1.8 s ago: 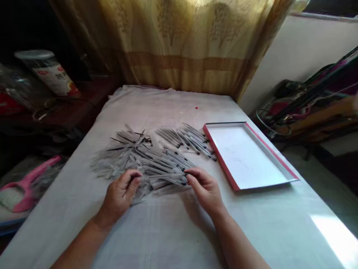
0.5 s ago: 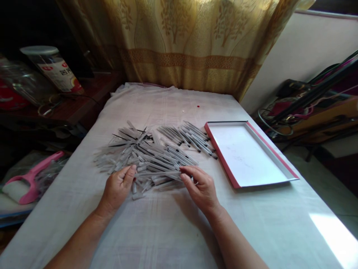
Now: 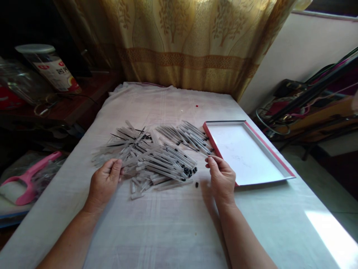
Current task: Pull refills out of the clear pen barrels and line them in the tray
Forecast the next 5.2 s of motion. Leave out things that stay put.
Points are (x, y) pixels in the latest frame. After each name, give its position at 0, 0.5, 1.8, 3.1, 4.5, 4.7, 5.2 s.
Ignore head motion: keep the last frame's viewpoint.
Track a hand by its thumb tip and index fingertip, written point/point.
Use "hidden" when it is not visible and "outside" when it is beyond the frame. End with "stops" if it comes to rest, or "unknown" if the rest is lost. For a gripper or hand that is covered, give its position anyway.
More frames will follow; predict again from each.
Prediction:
clear pen barrel: (143, 166) (158, 167) hidden hidden hidden hidden hidden
clear pen barrel: hidden hidden hidden (170, 138) (158, 170) stops
left hand: (121, 162)/(122, 168) (136, 169)/(136, 173) (135, 165)/(134, 159) (135, 167)/(139, 165) (136, 169)/(137, 169) (140, 172)/(139, 167) (141, 172)/(139, 169)
right hand: (208, 158)/(205, 158) (193, 165)/(188, 167) (190, 160)/(185, 157) (177, 144)/(177, 143) (180, 169)/(173, 166) (182, 166)/(178, 174) (182, 166)/(177, 168)

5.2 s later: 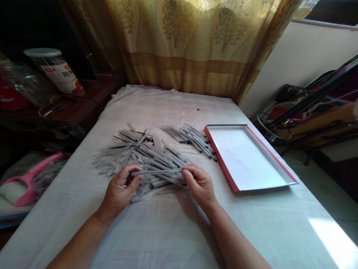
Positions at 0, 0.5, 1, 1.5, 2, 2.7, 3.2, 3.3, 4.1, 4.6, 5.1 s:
clear pen barrel: (160, 172) (159, 172) (159, 172) (161, 168) (161, 171) (160, 173) (142, 163) (144, 162) (163, 176) (136, 162) hidden
thin black pen refill: hidden hidden hidden hidden hidden hidden (193, 150) (185, 151) (192, 156) (198, 159) hidden
left hand: (141, 175)/(139, 172) (142, 175)/(140, 171) (141, 177)/(139, 170) (139, 175)/(139, 178) (141, 176)/(142, 178) (141, 177)/(142, 179) (132, 168)/(129, 166) (134, 170)/(131, 167) (149, 182)/(148, 179) (127, 166)/(128, 175) (137, 169)/(139, 159)
right hand: (184, 170)/(178, 172) (183, 172)/(178, 170) (185, 170)/(180, 174) (188, 168)/(183, 165) (193, 164)/(188, 160) (182, 172)/(177, 170) (208, 156)/(207, 155) (200, 159)/(199, 157) (181, 168)/(181, 187) (204, 158)/(201, 165) (201, 155)/(199, 149)

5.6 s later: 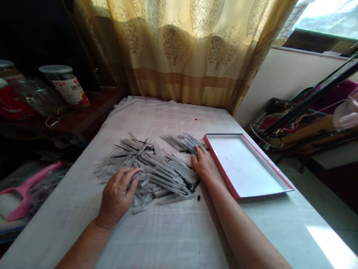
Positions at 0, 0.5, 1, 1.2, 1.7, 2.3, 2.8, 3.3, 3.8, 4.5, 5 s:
clear pen barrel: hidden hidden (192, 145) (177, 156) (172, 162) (169, 161) (170, 160) (169, 161) (168, 158) (168, 159) (155, 154)
left hand: (136, 177)/(139, 169) (137, 178)/(141, 171) (145, 170)/(149, 163) (158, 161)/(157, 149) (159, 163)/(157, 162) (157, 161)/(154, 160) (157, 160)/(154, 157) (158, 161)/(156, 162) (150, 158)/(149, 165) (147, 157)/(145, 163) (139, 153)/(137, 159)
right hand: (193, 155)/(194, 146) (198, 160)/(199, 157) (207, 157)/(204, 156) (197, 160)/(195, 163) (191, 162)/(188, 163) (190, 163)/(187, 162) (190, 163)/(187, 163) (189, 163)/(186, 163) (191, 162)/(187, 160) (195, 159)/(192, 162) (189, 163)/(188, 165)

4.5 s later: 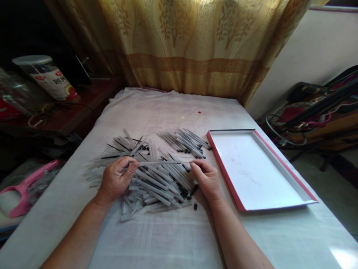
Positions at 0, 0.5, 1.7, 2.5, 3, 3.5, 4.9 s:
clear pen barrel: (161, 163) (146, 157) hidden hidden hidden hidden hidden
clear pen barrel: hidden hidden hidden (189, 146) (164, 169) (162, 164) (160, 165)
left hand: (135, 163)/(134, 168) (125, 158)/(125, 163) (130, 157)/(128, 162) (137, 162)/(139, 159) (145, 167)/(146, 155) (144, 167)/(144, 167) (139, 164)/(139, 165)
right hand: (192, 163)/(189, 165) (185, 167)/(185, 169) (181, 166)/(178, 166) (203, 157)/(200, 155) (187, 163)/(185, 175) (185, 162)/(180, 167) (182, 165)/(179, 165)

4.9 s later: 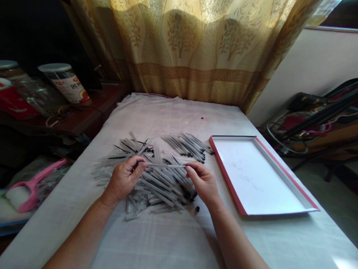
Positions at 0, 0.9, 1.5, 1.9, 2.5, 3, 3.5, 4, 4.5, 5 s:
clear pen barrel: (165, 166) (164, 166) (160, 163) (163, 167) (144, 155) (170, 174) hidden hidden hidden hidden
clear pen barrel: hidden hidden hidden hidden hidden hidden hidden hidden (173, 146) (171, 163)
left hand: (146, 164)/(145, 166) (151, 168)/(148, 161) (145, 163)/(144, 165) (147, 165)/(145, 167) (129, 157)/(129, 157) (158, 174)/(154, 177) (143, 163)/(142, 162) (142, 163)/(142, 162) (141, 162)/(142, 164) (150, 168)/(152, 154)
right hand: (186, 167)/(183, 167) (186, 168)/(182, 168) (181, 175)/(177, 170) (184, 170)/(180, 173) (186, 169)/(186, 173) (182, 171)/(183, 186) (187, 167)/(185, 171) (188, 163)/(185, 163) (182, 154)/(181, 155) (190, 175)/(188, 175)

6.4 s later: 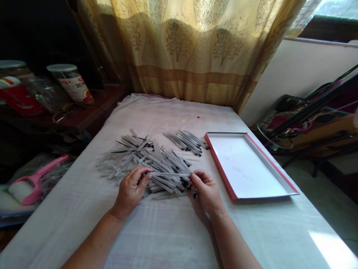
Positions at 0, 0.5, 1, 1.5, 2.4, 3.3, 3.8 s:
clear pen barrel: (169, 174) (166, 176) (168, 176) (165, 174) (165, 174) (160, 171) (160, 172)
left hand: (150, 175)/(151, 173) (145, 172)/(144, 184) (148, 172)/(147, 181) (146, 173)/(145, 169) (148, 175)/(146, 168) (136, 167)/(136, 182) (135, 167)/(134, 180)
right hand: (190, 174)/(191, 176) (188, 178)/(190, 175) (190, 176)/(192, 174) (187, 178)/(189, 176) (187, 177)/(188, 176) (186, 174)/(183, 170) (189, 173)/(187, 173)

